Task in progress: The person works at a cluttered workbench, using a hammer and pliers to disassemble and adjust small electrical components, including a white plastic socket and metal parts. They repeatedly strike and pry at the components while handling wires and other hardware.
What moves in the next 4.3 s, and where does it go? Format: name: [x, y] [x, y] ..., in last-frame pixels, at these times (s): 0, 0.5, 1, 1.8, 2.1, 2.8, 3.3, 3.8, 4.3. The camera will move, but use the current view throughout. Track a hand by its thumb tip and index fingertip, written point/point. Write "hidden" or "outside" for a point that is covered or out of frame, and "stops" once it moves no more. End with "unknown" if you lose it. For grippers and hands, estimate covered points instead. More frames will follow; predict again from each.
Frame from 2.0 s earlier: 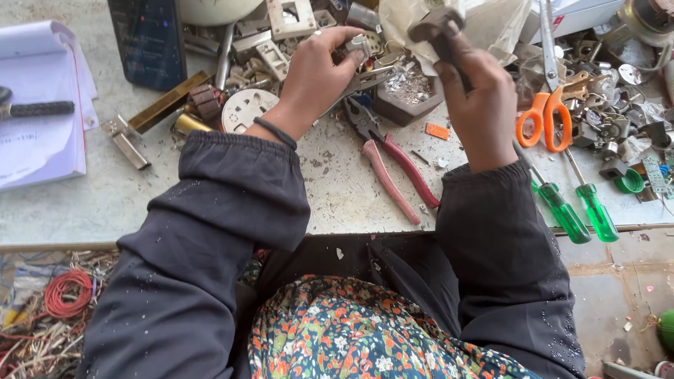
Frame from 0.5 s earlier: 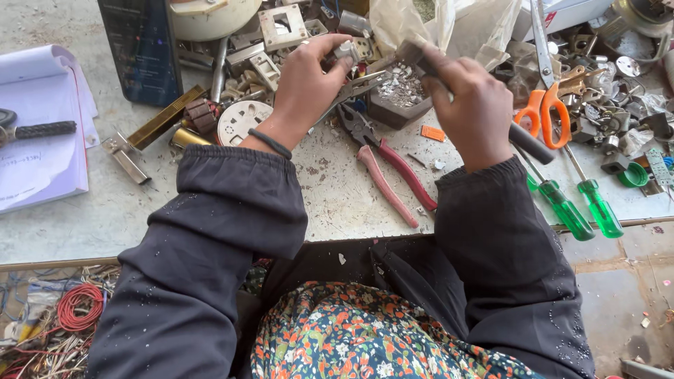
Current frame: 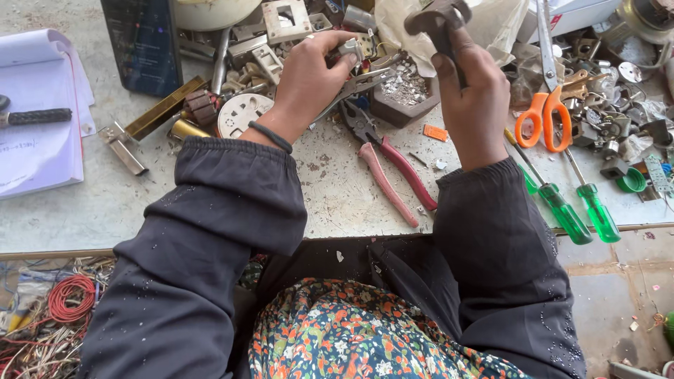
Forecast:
claw hammer with dark handle: [451, 55] [458, 88] [440, 61] [497, 88] stops
small white plug component with wires: [349, 49] [348, 52] [348, 52] [385, 60] [395, 66] [412, 89] [409, 83] [406, 85] [413, 79]
left hand: [352, 55]/[353, 37] [351, 57]/[350, 37] [353, 58]/[352, 38] [379, 68]/[393, 38] [383, 72]/[400, 50] [407, 90]/[418, 66] [394, 75]/[403, 58] [398, 75]/[400, 66] [404, 87]/[411, 61]
right hand: [436, 60]/[447, 29] [430, 67]/[435, 39] [431, 64]/[442, 31] [431, 80]/[430, 52] [428, 96]/[415, 85] [423, 96]/[421, 78] [412, 93]/[412, 71] [410, 99]/[412, 74] [420, 89]/[421, 69]

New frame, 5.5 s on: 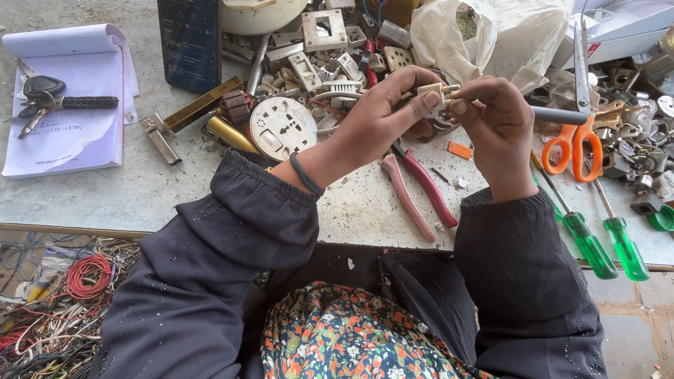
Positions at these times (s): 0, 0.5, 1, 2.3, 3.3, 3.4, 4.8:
claw hammer with dark handle: [535, 114] [535, 114] [503, 106] [514, 58] [533, 69] [555, 65] [555, 90]
small white plug component with wires: [434, 97] [432, 90] [419, 79] [415, 69] [416, 73] [424, 67] [425, 71]
left hand: [431, 98]/[440, 87] [427, 93]/[439, 78] [420, 95]/[421, 72] [409, 74]/[417, 68] [400, 78]/[413, 73] stops
right hand: [456, 103]/[461, 97] [468, 96]/[458, 87] [494, 95]/[483, 83] [501, 77]/[519, 41] [511, 84]/[517, 70] [512, 87]/[532, 54] [530, 95]/[537, 75]

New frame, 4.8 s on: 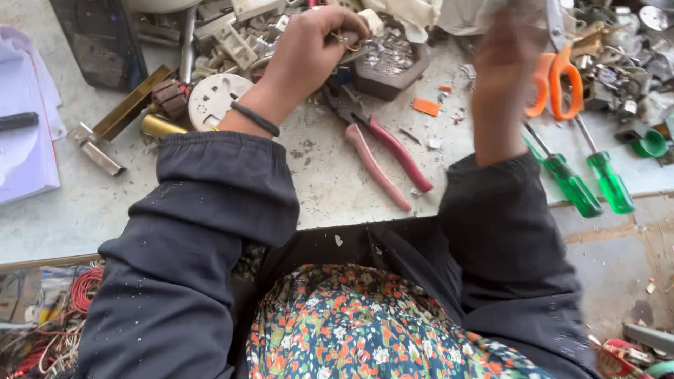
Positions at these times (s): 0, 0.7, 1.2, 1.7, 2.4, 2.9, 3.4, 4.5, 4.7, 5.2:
claw hammer with dark handle: [508, 21] [428, 49] [448, 68] [471, 91] stops
small white plug component with wires: [368, 23] outside [352, 17] [346, 31] [394, 36] [386, 39] [378, 36] [364, 31] [364, 27] outside
left hand: [343, 38]/[357, 28] outside outside [335, 14]/[337, 12] [371, 54]/[378, 17] [379, 70]/[385, 9] [378, 63]/[383, 5] [351, 33]/outside [331, 15]/outside [332, 14]/outside
right hand: [484, 32]/[490, 7] [422, 59]/[419, 23] [374, 19]/[374, 6] [371, 32]/[373, 24] [394, 39]/[379, 15] [388, 48]/[373, 36] [383, 35]/[371, 16] [386, 25]/[375, 23] [388, 19]/[381, 21] [428, 8]/[426, 3]

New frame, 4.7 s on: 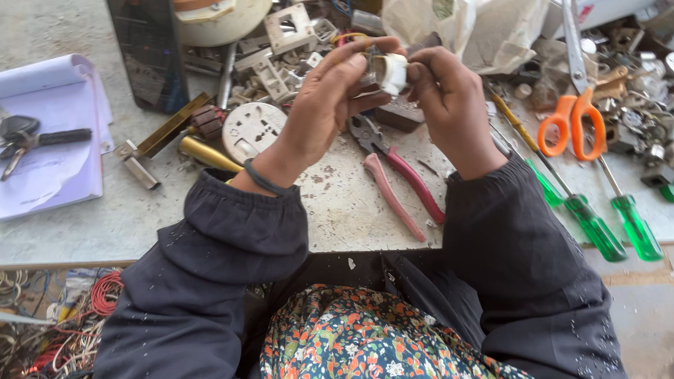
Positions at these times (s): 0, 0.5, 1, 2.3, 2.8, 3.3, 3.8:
small white plug component with wires: [390, 73] [355, 43] [311, 35] [294, 21] [303, 31] [293, 28] [271, 17]
silver long-nose pliers: [356, 95] [356, 95] [356, 95] [338, 99] [337, 75] [347, 79] [339, 83]
left hand: [360, 63]/[388, 42] [360, 60]/[358, 29] [315, 38]/[312, 26] [298, 28]/[299, 4] [290, 32]/[296, 10] [287, 34]/[286, 5] [258, 20]/outside
right hand: [413, 66]/[407, 66] [452, 57]/[451, 52] [658, 66]/[624, 72] [344, 102]/[342, 88] [353, 103]/[347, 65] [348, 97]/[347, 76] [346, 110]/[331, 90]

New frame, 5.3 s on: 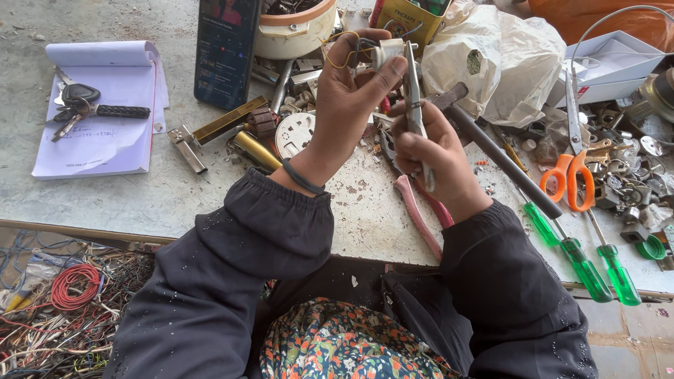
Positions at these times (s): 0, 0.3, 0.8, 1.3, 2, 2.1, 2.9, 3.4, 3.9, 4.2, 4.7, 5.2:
small white plug component with wires: [389, 56] [391, 66] [394, 74] [389, 73] [390, 87] [387, 91] [390, 109] [396, 84] [398, 87] [401, 89] [407, 100] [405, 108]
silver long-nose pliers: [415, 105] [417, 99] [424, 95] [414, 100] [419, 109] [419, 109] [420, 117] [425, 104] stops
left hand: [396, 67]/[386, 39] [403, 68]/[396, 53] [402, 72]/[400, 81] [391, 66]/[392, 73] [390, 67]/[395, 78] [387, 68]/[393, 85] [392, 79]/[391, 117] [408, 81]/[394, 92] [389, 62]/[398, 83] [401, 72]/[403, 79] [415, 85]/[409, 88] [411, 88]/[409, 113]
right hand: [407, 124]/[392, 113] [408, 118]/[402, 109] [416, 108]/[424, 98] [405, 119]/[414, 98] [416, 118]/[429, 110] [423, 119]/[431, 109] [430, 117]/[438, 109] [420, 111]/[432, 112] [422, 111]/[430, 108] [411, 113]/[417, 97] [416, 113]/[425, 98] [423, 118]/[432, 105]

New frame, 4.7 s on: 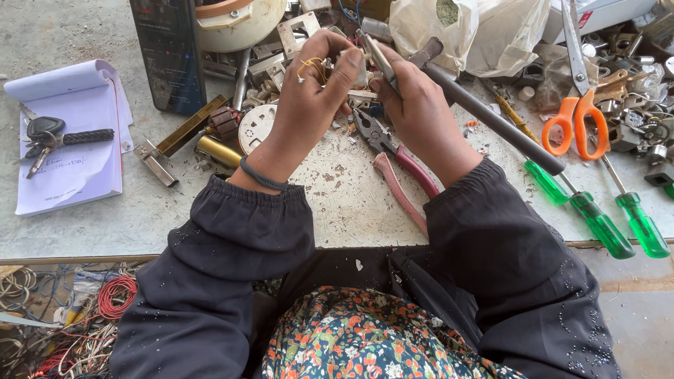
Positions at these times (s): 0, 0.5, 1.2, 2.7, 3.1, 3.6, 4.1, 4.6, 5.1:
small white plug component with wires: [353, 72] [354, 80] [357, 72] [352, 70] [353, 75] [358, 74] [367, 73] [363, 72] [364, 88]
silver long-nose pliers: [383, 66] [382, 70] [389, 65] [398, 62] [385, 66] [389, 65] [403, 62] [393, 65] [392, 66]
left hand: [355, 53]/[355, 57] [352, 58]/[361, 84] [369, 76]/[371, 92] [372, 97]/[346, 54] [366, 78]/[353, 73] [354, 66]/[364, 85] [381, 90]/[366, 68] [351, 69]/[371, 86] [366, 77]/[367, 91]
right hand: [375, 82]/[383, 63] [384, 86]/[391, 70] [383, 77]/[391, 72] [387, 72]/[398, 77] [381, 77]/[390, 76] [384, 76]/[393, 75] [391, 71]/[400, 71] [386, 73]/[396, 79] [392, 77]/[397, 75]

